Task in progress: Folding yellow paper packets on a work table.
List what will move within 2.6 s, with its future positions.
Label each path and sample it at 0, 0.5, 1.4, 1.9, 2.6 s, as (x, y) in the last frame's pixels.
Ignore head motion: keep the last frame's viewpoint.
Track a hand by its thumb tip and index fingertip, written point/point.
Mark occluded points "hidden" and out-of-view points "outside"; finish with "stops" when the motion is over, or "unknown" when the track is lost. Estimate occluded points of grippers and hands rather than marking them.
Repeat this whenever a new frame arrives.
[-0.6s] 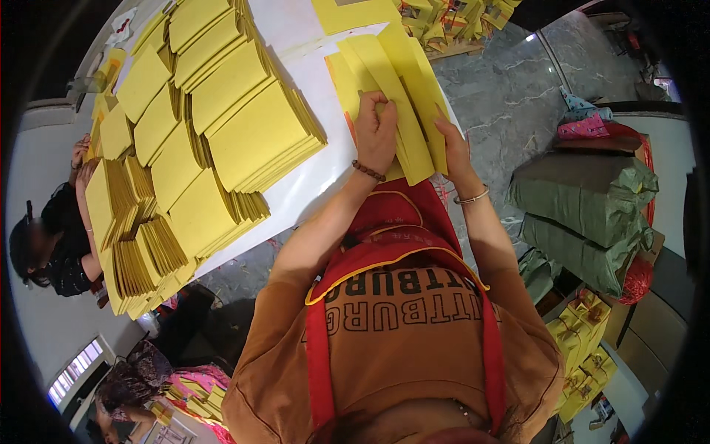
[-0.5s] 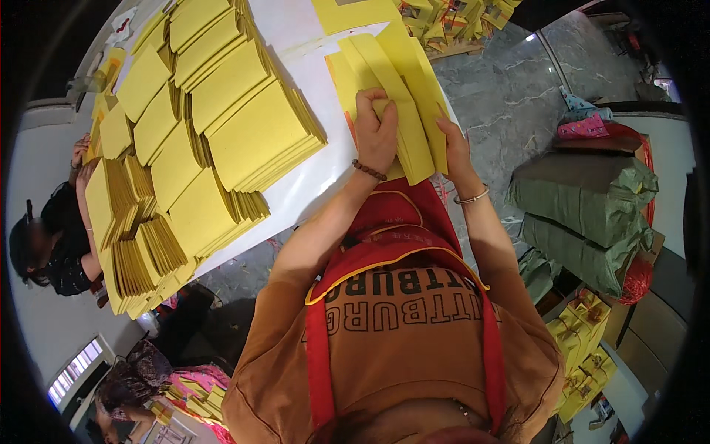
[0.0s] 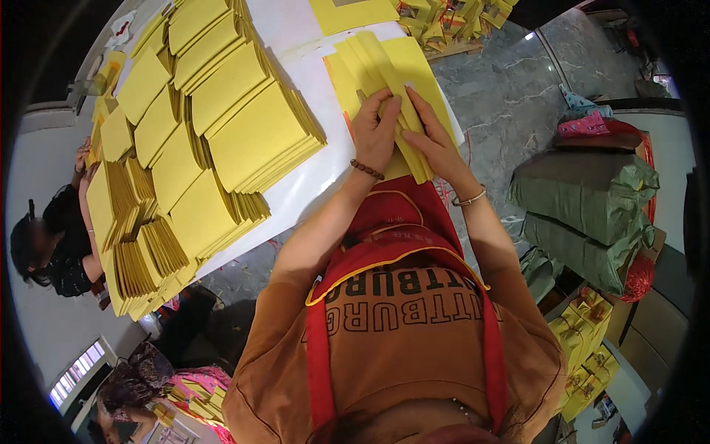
left hand: (396, 101)/(395, 92) (396, 102)/(396, 99) (407, 110)/(402, 86) stops
right hand: (405, 133)/(409, 91) (403, 134)/(408, 92) (430, 132)/(445, 105) (433, 135)/(446, 106) (429, 135)/(440, 107)

